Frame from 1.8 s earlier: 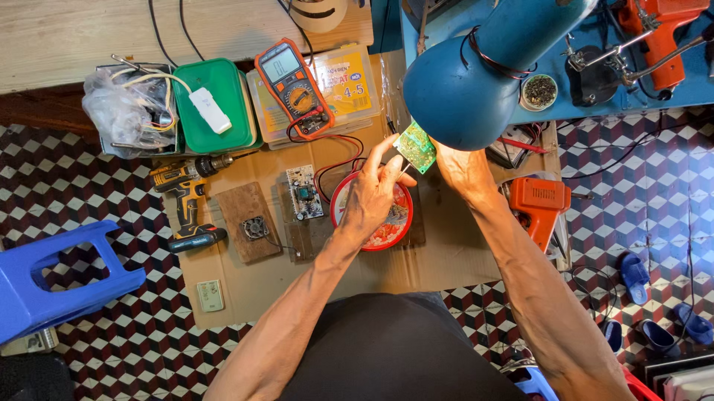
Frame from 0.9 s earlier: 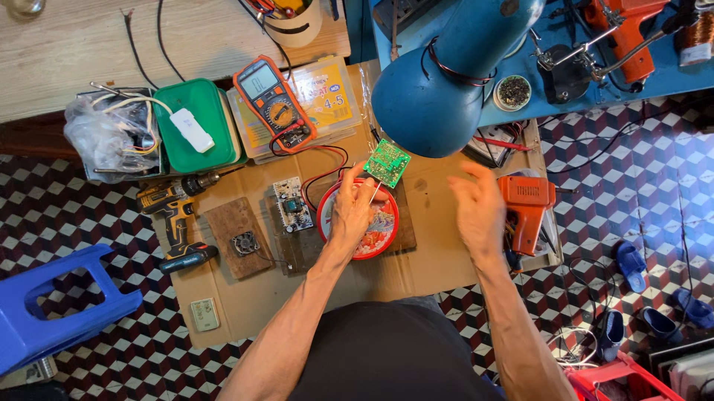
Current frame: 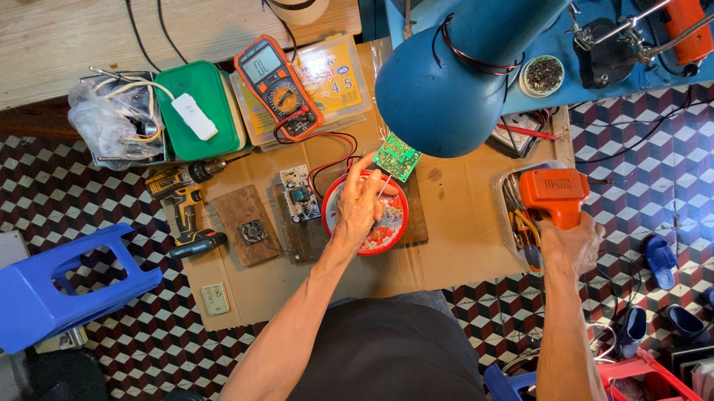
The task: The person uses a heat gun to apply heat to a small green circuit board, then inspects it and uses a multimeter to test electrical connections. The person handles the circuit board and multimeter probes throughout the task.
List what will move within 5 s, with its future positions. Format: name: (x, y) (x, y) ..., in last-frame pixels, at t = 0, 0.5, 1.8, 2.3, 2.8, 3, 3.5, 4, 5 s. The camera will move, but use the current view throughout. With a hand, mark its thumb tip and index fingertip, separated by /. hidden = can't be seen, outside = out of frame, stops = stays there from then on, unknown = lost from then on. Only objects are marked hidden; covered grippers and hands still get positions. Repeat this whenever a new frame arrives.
orange soldering gun: (554, 192) (513, 262) (469, 224) stops
right hand: (540, 222)/(577, 215) (488, 258)/(474, 243) (428, 232)/(433, 227) (429, 231)/(432, 230) (427, 233)/(429, 230) (426, 233)/(431, 231) (426, 234)/(430, 234) (428, 237)/(432, 237) (429, 233)/(433, 231)

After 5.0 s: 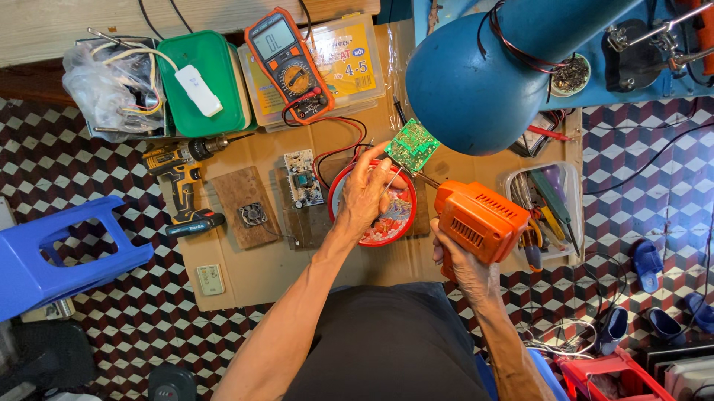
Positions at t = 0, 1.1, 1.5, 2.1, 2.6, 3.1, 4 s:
small green circuit board: (412, 146) (412, 142) (409, 130) (398, 107) (398, 107) (390, 113) (436, 159)
orange soldering gun: (481, 222) (489, 215) (497, 215) (544, 226) (556, 206) (557, 200) (557, 200)
short white wire: (395, 176) (398, 167) (383, 199) (359, 247) (390, 252) (341, 302) (342, 215)
left hand: (386, 163)/(392, 146) (391, 154)/(393, 137) (390, 138)/(402, 125) (338, 178)/(358, 173) (364, 183)/(390, 183) (315, 223)/(340, 215) (350, 212)/(365, 211)
right hand: (436, 227)/(439, 224) (444, 221)/(449, 215) (448, 220)/(453, 216) (528, 242)/(574, 236) (549, 231)/(595, 219) (392, 138)/(409, 135) (435, 186)/(466, 156)

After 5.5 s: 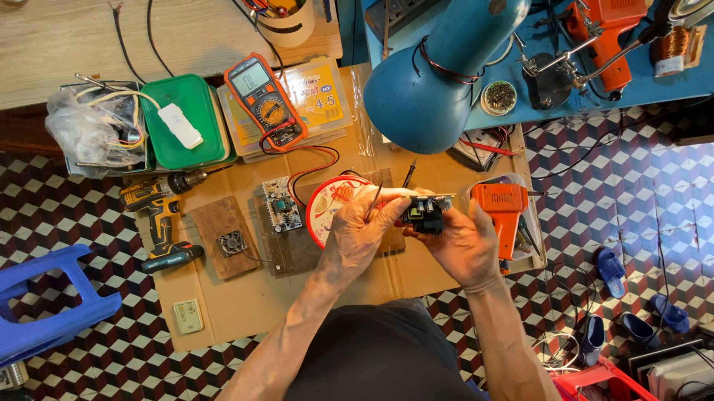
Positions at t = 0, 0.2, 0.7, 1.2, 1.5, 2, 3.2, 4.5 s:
small green circuit board: (427, 212) (424, 211) (407, 189) (422, 172) (427, 169) (432, 168) (419, 181) (379, 169)
short white wire: (376, 197) (376, 189) (378, 164) (414, 198) (418, 193) (431, 199) (429, 208) (364, 198)
left hand: (402, 203)/(409, 197) (399, 197)/(410, 191) (407, 171)/(409, 157) (403, 211)/(414, 198) (415, 214)/(420, 194) (427, 207)/(432, 183) (423, 216)/(430, 209) (351, 175)/(365, 192)
right hand: (476, 203)/(418, 198) (465, 183)/(412, 193) (438, 189)/(412, 174) (440, 183)/(436, 145) (440, 185)/(443, 139) (443, 189)/(449, 143) (443, 196)/(452, 162) (408, 162)/(401, 152)

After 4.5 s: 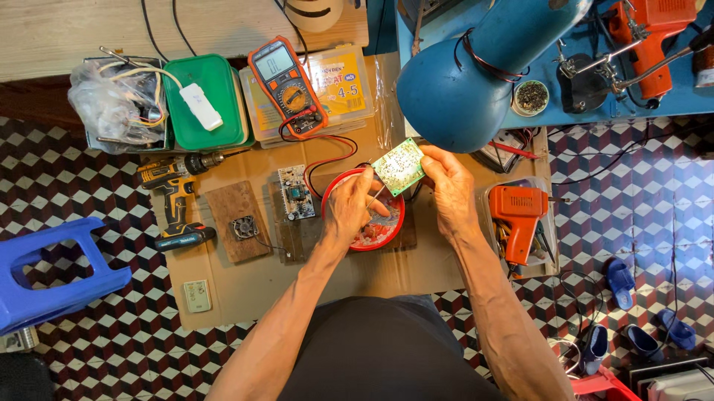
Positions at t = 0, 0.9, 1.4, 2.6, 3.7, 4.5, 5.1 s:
orange soldering gun: (518, 212) (518, 212) (518, 212) (537, 255) (453, 219) (564, 210) (572, 167)
right hand: (427, 159)/(419, 149) (412, 147)/(412, 138) (434, 156)/(429, 152) (495, 258)/(498, 248) (422, 237)/(431, 224) (516, 211)/(520, 206) (523, 173)/(521, 183)

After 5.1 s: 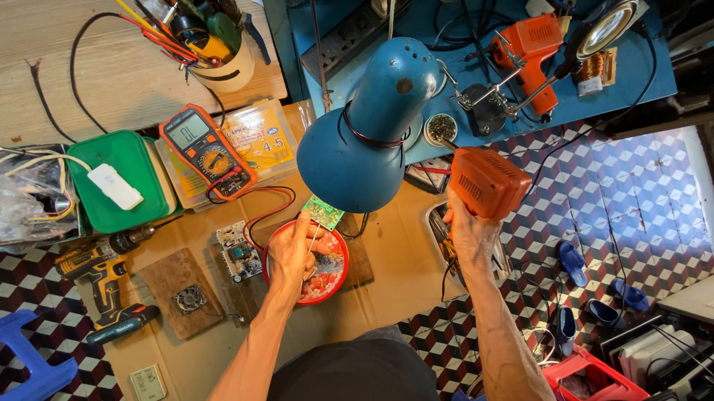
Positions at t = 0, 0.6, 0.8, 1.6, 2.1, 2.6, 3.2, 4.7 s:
orange soldering gun: (488, 184) (483, 183) (483, 183) (485, 183) (498, 183) (493, 179) (501, 184) (386, 255)
right hand: (451, 190)/(452, 199) (450, 191)/(451, 197) (450, 190)/(452, 195) (450, 189)/(452, 196) (463, 187)/(477, 173) (459, 185)/(458, 192) (465, 189)/(486, 172) (372, 270)/(379, 256)

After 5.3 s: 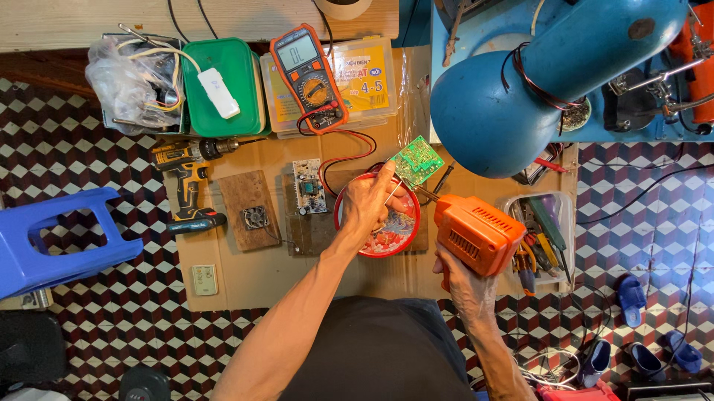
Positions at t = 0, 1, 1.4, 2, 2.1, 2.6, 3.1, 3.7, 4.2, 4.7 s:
small green circuit board: (416, 162) (416, 161) (417, 159) (417, 117) (417, 117) (417, 117) (386, 118) (385, 124) (421, 212) (423, 199)
orange soldering gun: (479, 235) (480, 233) (485, 229) (564, 286) (550, 279) (540, 234) (537, 221) stops
short white wire: (394, 190) (394, 191) (395, 186) (350, 231) (342, 239) (361, 243) (354, 255) (344, 270) (324, 239) hidden
left hand: (390, 164)/(399, 192) (390, 162)/(401, 192) (392, 157)/(401, 188) (368, 146)/(393, 181) (350, 150)/(373, 184) (369, 170)/(383, 186) (335, 178)/(360, 197) (333, 200)/(354, 194) (386, 187)/(375, 158) (423, 183)/(427, 166)
right hand: (441, 246)/(451, 235) (441, 243)/(446, 235) (444, 239)/(451, 230) (529, 279)/(553, 273) (533, 286)/(568, 285) (531, 258)/(568, 248) (403, 152)/(406, 118) (404, 136)/(415, 130) (441, 220)/(457, 203) (438, 201)/(448, 182)

